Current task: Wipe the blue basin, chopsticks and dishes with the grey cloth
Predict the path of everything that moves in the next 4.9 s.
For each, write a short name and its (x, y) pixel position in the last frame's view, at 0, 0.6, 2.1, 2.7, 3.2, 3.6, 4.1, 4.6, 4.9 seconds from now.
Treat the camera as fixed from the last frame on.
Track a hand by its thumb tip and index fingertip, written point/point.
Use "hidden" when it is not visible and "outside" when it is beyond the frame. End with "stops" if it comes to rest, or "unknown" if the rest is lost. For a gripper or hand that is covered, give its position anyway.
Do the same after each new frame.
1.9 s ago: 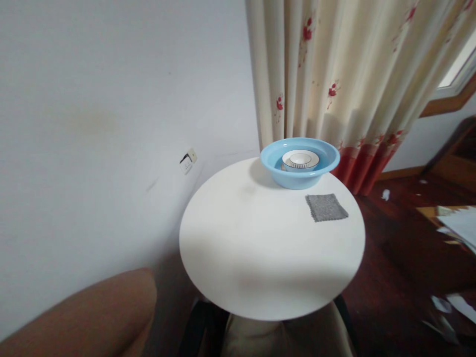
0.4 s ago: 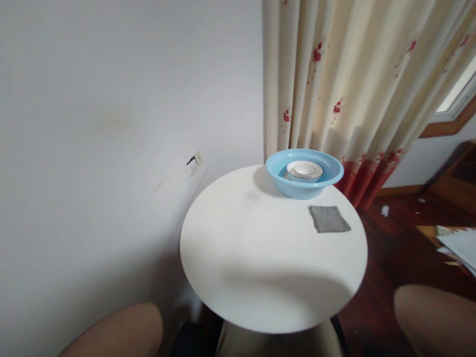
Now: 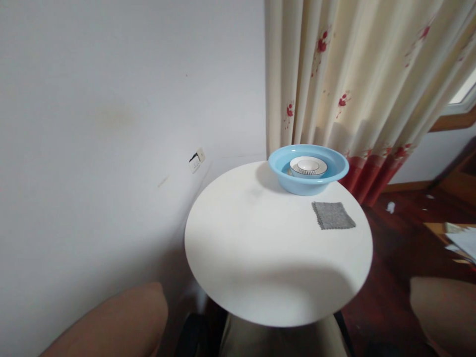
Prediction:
large white dish with dark rim: (308, 167) (308, 167) (307, 150) (244, 167) (216, 206) (220, 207) stops
small bowl with black stripes: (308, 167) (308, 167) (306, 149) (243, 167) (217, 206) (220, 207) (222, 207) (219, 197) (212, 174)
small white saucer: hidden hidden hidden hidden hidden hidden hidden (228, 206) (221, 182)

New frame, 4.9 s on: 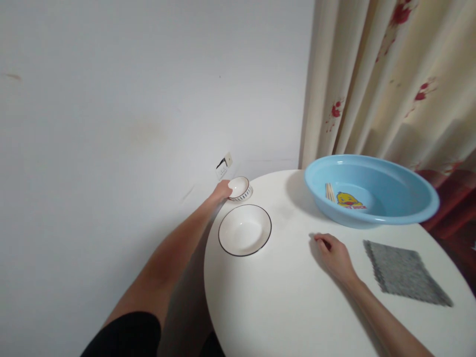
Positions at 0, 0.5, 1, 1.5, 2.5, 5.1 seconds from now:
large white dish with dark rim: (245, 230) (245, 230) (245, 230) (245, 230) (234, 228) (231, 215)
small bowl with black stripes: (238, 187) (238, 197) (260, 192) (241, 196) stops
small white saucer: (246, 195) (247, 202) (267, 201) (263, 200) stops
left hand: (231, 192)/(232, 188) (237, 196)/(234, 195) (257, 195)/(258, 189) (243, 197)/(241, 195) (214, 231)/(221, 226) unknown
right hand: (320, 241)/(314, 239) (320, 240)/(313, 239) (320, 240)/(313, 239) (319, 241)/(313, 240) (277, 205)/(276, 205) (317, 248)/(309, 248)

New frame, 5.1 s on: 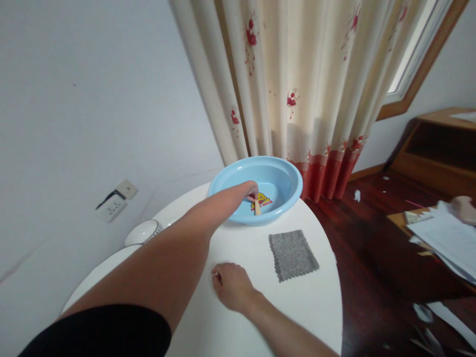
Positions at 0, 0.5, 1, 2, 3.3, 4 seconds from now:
wooden chopsticks: hidden hidden (254, 164) (106, 289) (111, 285) (111, 285)
right hand: (217, 277)/(212, 280) (217, 278)/(212, 279) (218, 279)/(213, 281) (250, 233)/(250, 236) (224, 246)/(221, 240) (227, 261)/(228, 245)

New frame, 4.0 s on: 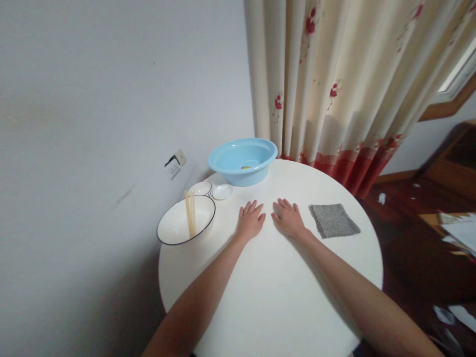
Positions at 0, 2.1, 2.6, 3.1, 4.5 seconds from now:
blue plastic basin with duck print: (243, 162) (263, 161) (265, 165) (266, 164) (270, 167)
grey cloth: (334, 220) (334, 220) (334, 220) (334, 220) (298, 219)
left hand: (264, 214)/(263, 205) (252, 191)/(229, 182) (250, 203)/(229, 195) (249, 203)/(222, 192) (250, 207)/(241, 194)
right hand: (274, 214)/(274, 204) (299, 192)/(303, 182) (294, 197)/(300, 187) (293, 199)/(300, 190) (296, 202)/(298, 203)

